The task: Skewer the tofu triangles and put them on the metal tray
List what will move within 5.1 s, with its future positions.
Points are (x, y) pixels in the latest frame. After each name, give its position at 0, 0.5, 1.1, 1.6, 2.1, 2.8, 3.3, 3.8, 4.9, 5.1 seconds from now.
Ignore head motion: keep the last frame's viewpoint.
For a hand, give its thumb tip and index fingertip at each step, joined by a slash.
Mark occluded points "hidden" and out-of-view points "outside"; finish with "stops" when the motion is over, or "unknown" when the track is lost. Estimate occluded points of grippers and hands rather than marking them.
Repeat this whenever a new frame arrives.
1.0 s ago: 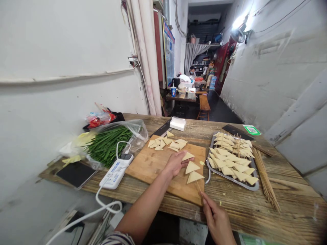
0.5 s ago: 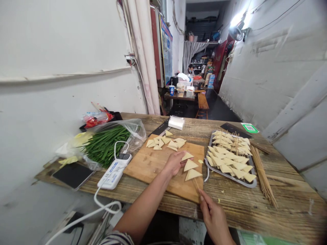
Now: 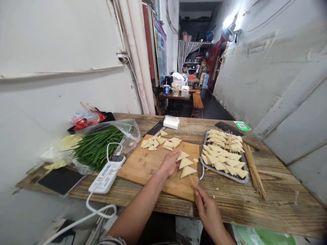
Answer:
skewer of tofu triangles: (186, 165) (192, 167) (225, 158) (221, 144) (223, 143) (223, 143) (223, 143) (223, 143) hidden hidden
bamboo skewer: hidden hidden hidden hidden hidden (256, 180) (243, 184) (227, 189) (193, 171) (188, 169)
left hand: (182, 152)/(185, 153) (185, 153)/(188, 155) (187, 156)/(188, 156) (188, 157)/(189, 157) (182, 154)/(184, 152) (179, 154)/(181, 150) (172, 150)/(172, 142) (174, 147)/(172, 144) (176, 148)/(177, 144) (176, 149)/(175, 141)
right hand: (197, 193)/(192, 186) (208, 192)/(202, 187) (236, 163)/(233, 161) (228, 149)/(227, 151) (254, 164)/(256, 168) (260, 174)/(259, 174) unknown

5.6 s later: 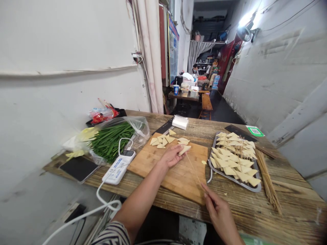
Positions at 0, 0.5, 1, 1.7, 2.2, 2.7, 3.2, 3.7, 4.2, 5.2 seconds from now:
bamboo skewer: (195, 171) (195, 170) (195, 171) (193, 168) (193, 166) (195, 158) (195, 159) (196, 171) (194, 171) (192, 168)
tofu triangle: (185, 149) (185, 150) (187, 152) (188, 153) (190, 155) (197, 161) (196, 161) (199, 177) (197, 179) (195, 177)
tofu triangle: hidden hidden hidden (176, 146) (176, 146) (176, 146) (178, 147) (186, 149) (184, 151) (187, 153)
left hand: (183, 147)/(184, 146) (184, 147)/(186, 147) (187, 149)/(188, 149) (188, 151)/(189, 150) (190, 152)/(191, 152) (197, 159)/(199, 159) (180, 149)/(179, 146) (185, 148)/(184, 148) (183, 148)/(184, 148) (185, 150)/(186, 150)
right hand: (205, 196)/(200, 184) (205, 196)/(201, 184) (204, 195)/(200, 184) (201, 190)/(197, 181) (201, 189)/(196, 182) (200, 174)/(195, 169) (199, 173)/(195, 168) (206, 193)/(200, 186) (204, 195)/(198, 187) (202, 191)/(197, 185)

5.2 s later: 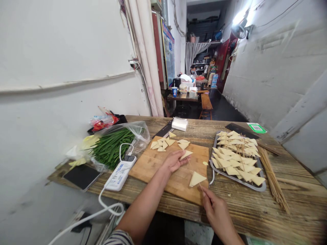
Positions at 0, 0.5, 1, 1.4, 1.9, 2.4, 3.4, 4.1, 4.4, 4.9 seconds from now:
bamboo skewer: (193, 170) (193, 167) (193, 163) (194, 163) (193, 163) (192, 166) (192, 168) stops
tofu triangle: (197, 179) (195, 174) (194, 166) (195, 166) (194, 167) (193, 170) (194, 173) stops
tofu triangle: (186, 154) (189, 157) (190, 156) (191, 156) (191, 157) (188, 160) (189, 162) (188, 163) stops
tofu triangle: hidden hidden hidden (159, 144) (164, 144) (175, 146) (179, 147) (180, 148) (180, 148) (183, 150)
right hand: (204, 193)/(198, 187) (202, 188)/(196, 181) (200, 179)/(195, 173) (200, 179)/(196, 173) (200, 179)/(195, 174) (200, 184)/(195, 178) (201, 187)/(196, 182) stops

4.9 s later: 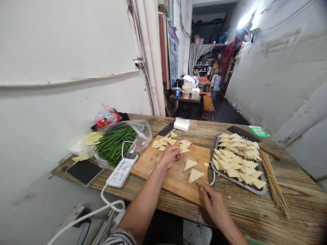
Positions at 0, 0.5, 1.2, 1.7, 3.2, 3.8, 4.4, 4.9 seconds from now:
bamboo skewer: (193, 169) (192, 168) (192, 165) (195, 165) (202, 159) (200, 158) (235, 151) (239, 146)
tofu triangle: (195, 176) (195, 175) (194, 172) (198, 172) (204, 165) (203, 164) (238, 156) (246, 150)
tofu triangle: (190, 165) (190, 163) (189, 161) (195, 160) (199, 152) (198, 152) (236, 145) (237, 144)
tofu triangle: (184, 150) (186, 152) (187, 153) (190, 152) (197, 144) (196, 144) (230, 133) (229, 139)
left hand: (183, 150)/(183, 149) (185, 152)/(185, 152) (186, 152)/(187, 153) (184, 147)/(186, 150) (204, 166)/(206, 168) (203, 163)/(204, 165) (197, 159)/(199, 157) (200, 162)/(200, 159)
right hand: (202, 188)/(196, 183) (201, 187)/(196, 182) (200, 184)/(195, 179) (206, 185)/(200, 182) (207, 180)/(203, 176) (206, 181)/(201, 176) (240, 164)/(236, 164) (252, 158)/(251, 161)

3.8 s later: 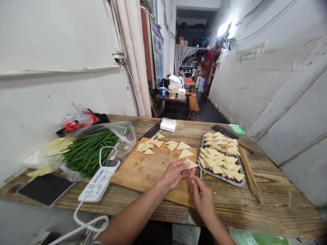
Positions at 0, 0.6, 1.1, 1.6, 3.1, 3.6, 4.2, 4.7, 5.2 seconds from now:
bamboo skewer: (188, 159) (219, 148) (222, 144) (220, 144) hidden hidden hidden hidden hidden
tofu triangle: (190, 164) (221, 153) (228, 146) (227, 147) hidden hidden hidden hidden hidden
tofu triangle: (185, 154) (220, 144) (221, 142) (221, 142) hidden hidden hidden hidden hidden
tofu triangle: (183, 146) (214, 133) (213, 138) (213, 139) hidden hidden hidden hidden hidden
bamboo skewer: hidden hidden hidden hidden (211, 186) (177, 145) (183, 142) (177, 145) (173, 155)
tofu triangle: (171, 148) (171, 148) (171, 148) (171, 148) (168, 147) (173, 152) (180, 155) (165, 144) (159, 142)
left hand: (190, 164)/(191, 165) (185, 160)/(187, 157) (188, 163)/(188, 159) (185, 162)/(186, 159) (169, 148)/(171, 147) (175, 150)/(174, 149) (178, 153)/(181, 150) (163, 144)/(163, 143) (158, 141)/(158, 140)
right hand: (194, 181)/(189, 177) (224, 161)/(220, 161) (233, 154)/(232, 157) (247, 163)/(252, 167) (213, 198)/(205, 190) (179, 154)/(177, 159) (185, 155)/(185, 163) (185, 158)/(181, 158) (183, 163)/(180, 167)

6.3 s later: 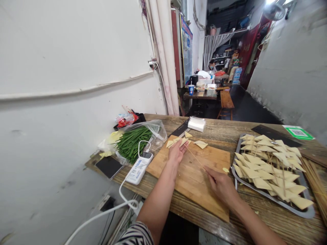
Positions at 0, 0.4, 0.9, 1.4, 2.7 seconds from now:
tofu triangle: (184, 142) (184, 141) (184, 141) (185, 142) (197, 146)
left hand: (182, 140)/(183, 140) (182, 140)/(182, 140) (182, 140)/(182, 140) (184, 140)/(184, 140) (195, 145)/(195, 146)

